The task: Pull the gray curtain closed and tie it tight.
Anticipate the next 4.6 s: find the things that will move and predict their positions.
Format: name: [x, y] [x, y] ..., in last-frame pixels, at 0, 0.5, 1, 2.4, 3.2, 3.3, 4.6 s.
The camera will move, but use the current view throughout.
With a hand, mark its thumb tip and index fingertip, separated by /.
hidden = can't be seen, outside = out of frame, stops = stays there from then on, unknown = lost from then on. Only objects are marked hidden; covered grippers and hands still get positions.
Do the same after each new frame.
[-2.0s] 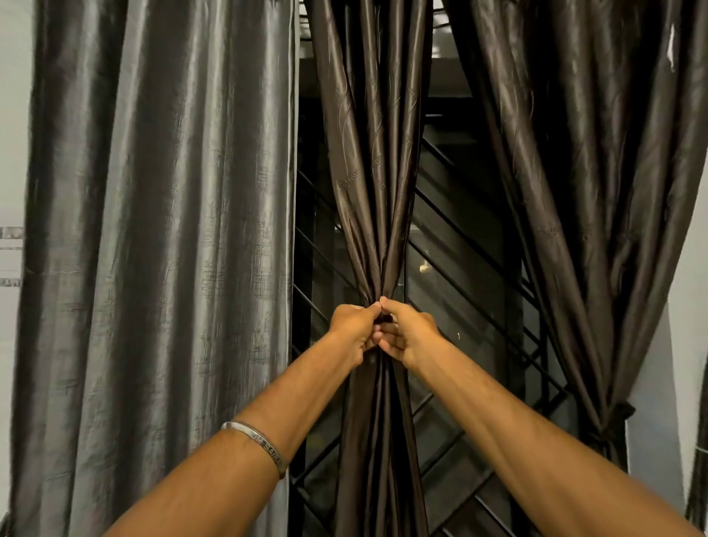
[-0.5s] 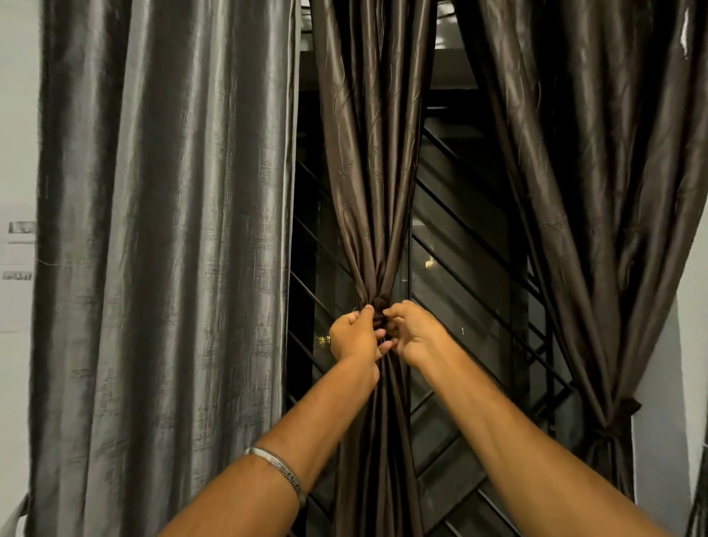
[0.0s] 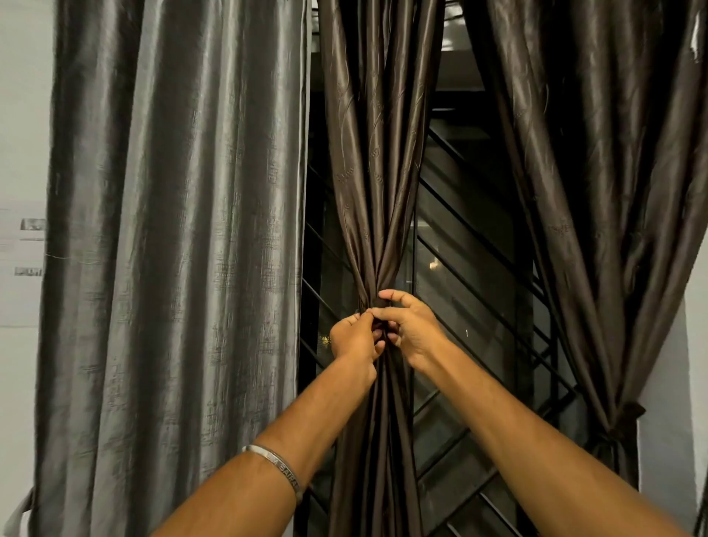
brown fabric tieback: [377, 313] [385, 310] [389, 304] [376, 301] stops
left hand: [371, 312]/[377, 315] [376, 311]/[380, 317] [369, 310]/[368, 323] [395, 386]/[379, 361] [388, 412]/[365, 397] [382, 414]/[360, 406] [219, 403]/[217, 403]
right hand: [373, 314]/[374, 297] [384, 302]/[391, 303] [408, 280]/[415, 285] [350, 351]/[363, 348] [362, 372]/[386, 377] [371, 379]/[378, 385] [274, 391]/[292, 385]

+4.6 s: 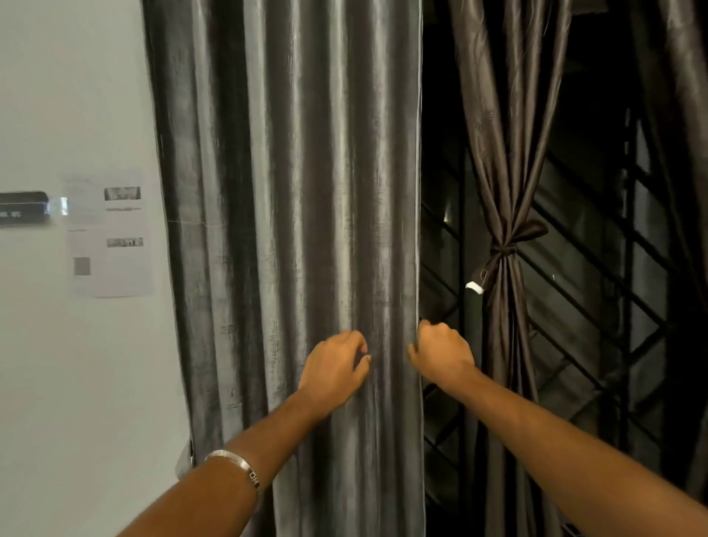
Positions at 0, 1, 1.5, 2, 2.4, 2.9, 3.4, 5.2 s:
gray curtain: [297, 260] [304, 256] [288, 253] [282, 257] [278, 255] [265, 256] [270, 261] [301, 294]
left hand: [368, 354]/[363, 354] [329, 351]/[333, 366] [343, 361]/[349, 368] [296, 353]/[299, 346] [283, 354]/[252, 334] [330, 396]/[345, 368] [257, 357]/[219, 340] [320, 432]/[308, 405]
right hand: [410, 341]/[423, 335] [412, 360]/[415, 359] [343, 351]/[349, 345] [362, 346]/[371, 342] [348, 344]/[359, 338] [306, 349]/[317, 346] [324, 341]/[338, 341] [255, 492]/[275, 467]

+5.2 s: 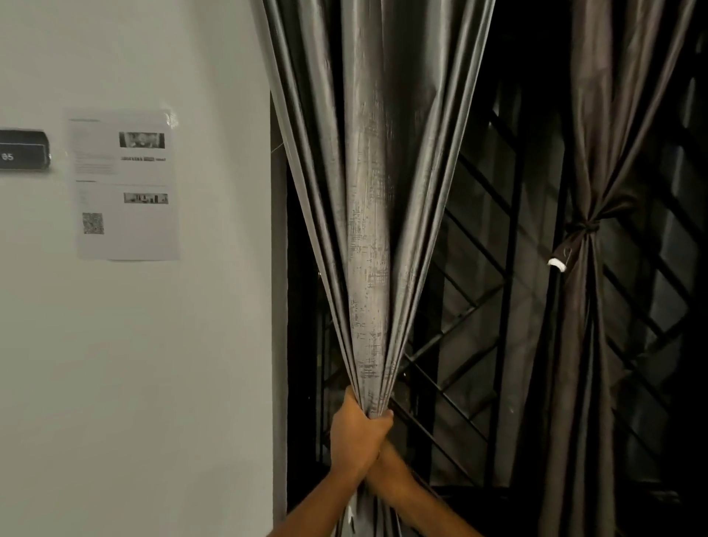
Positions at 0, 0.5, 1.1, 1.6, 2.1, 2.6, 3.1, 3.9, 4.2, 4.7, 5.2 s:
gray curtain: [371, 266] [357, 277] [356, 281] [360, 282] [361, 279] [362, 280] [368, 276] [371, 281] stops
gray fabric tieback: [227, 439] [227, 439] [385, 471] [382, 415] [371, 430] [371, 427] [374, 428] [383, 420] [366, 424] [367, 423] [374, 418]
left hand: [391, 413]/[371, 384] [372, 429]/[379, 424] [366, 438]/[374, 438] [375, 414]/[376, 399] [374, 410]/[351, 436] [378, 408]/[360, 442] [385, 413]/[370, 387] [386, 396]/[354, 417] [372, 437]/[390, 454] [377, 446]/[394, 442] [384, 434]/[388, 449]
right hand: [331, 476]/[338, 448] [394, 428]/[383, 425] [369, 462]/[376, 472] [388, 417]/[385, 429] [379, 424]/[369, 436] [360, 454]/[369, 446] [365, 430]/[373, 453] [384, 415]/[391, 445] [381, 417]/[382, 440] [385, 430]/[374, 447] [397, 404]/[401, 427]

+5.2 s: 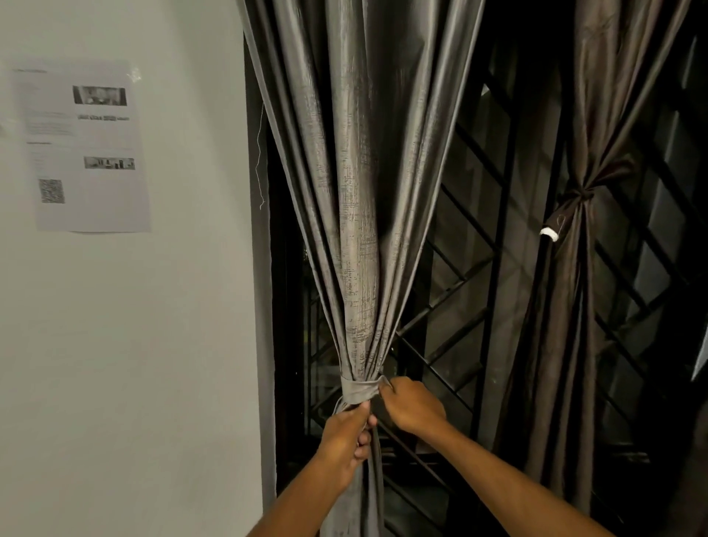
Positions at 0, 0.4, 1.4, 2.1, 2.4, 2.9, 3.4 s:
gray fabric tieback: [360, 390] [357, 392] [356, 415] [354, 423] [354, 431] [347, 426] [342, 420]
left hand: [369, 405]/[372, 419] [356, 413]/[364, 421] [354, 405]/[355, 417] [350, 418]/[363, 418] [348, 424]/[363, 429] [343, 426]/[350, 425] [346, 430]/[353, 418]
right hand: [382, 376]/[387, 398] [377, 381]/[385, 391] [362, 403]/[353, 427] [357, 419]/[364, 419] [364, 429]/[368, 421] [359, 422]/[363, 417] [350, 422]/[342, 414]

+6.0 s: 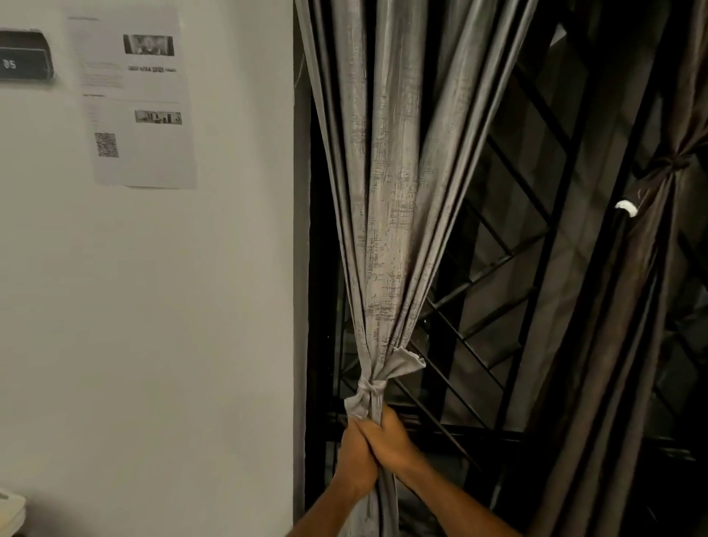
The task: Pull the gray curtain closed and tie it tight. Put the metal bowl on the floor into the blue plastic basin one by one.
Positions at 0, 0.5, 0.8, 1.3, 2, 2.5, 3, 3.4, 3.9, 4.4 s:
gray curtain: [396, 227] [389, 218] [381, 223] outside stops
left hand: [370, 422]/[382, 424] [378, 468]/[358, 427] [366, 528]/[336, 463] outside outside outside outside outside outside outside
right hand: [354, 416]/[347, 408] [359, 447]/[372, 418] [370, 496]/[389, 467] outside outside outside outside outside outside outside

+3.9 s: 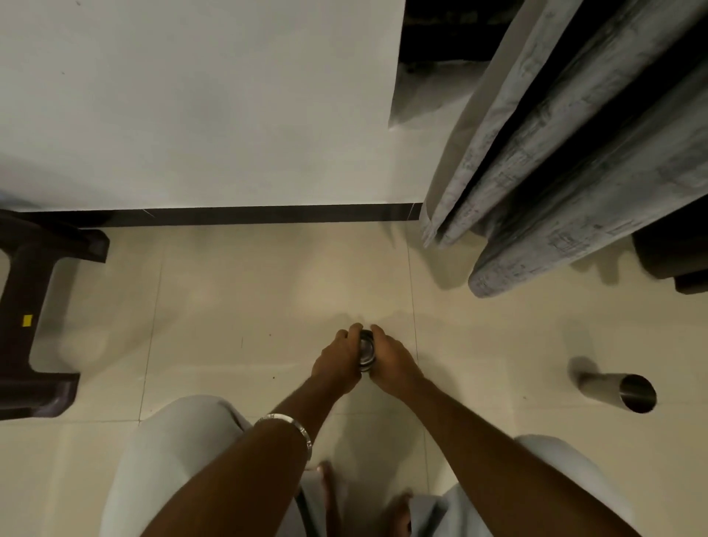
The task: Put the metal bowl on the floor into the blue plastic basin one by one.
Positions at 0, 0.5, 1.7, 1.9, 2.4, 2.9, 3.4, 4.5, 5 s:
small steel bowl: [366, 350] [452, 382] hidden hidden hidden hidden hidden hidden hidden
left hand: [357, 373]/[361, 330] [431, 430]/[445, 336] unknown
right hand: [361, 364]/[370, 327] [437, 425]/[453, 340] unknown

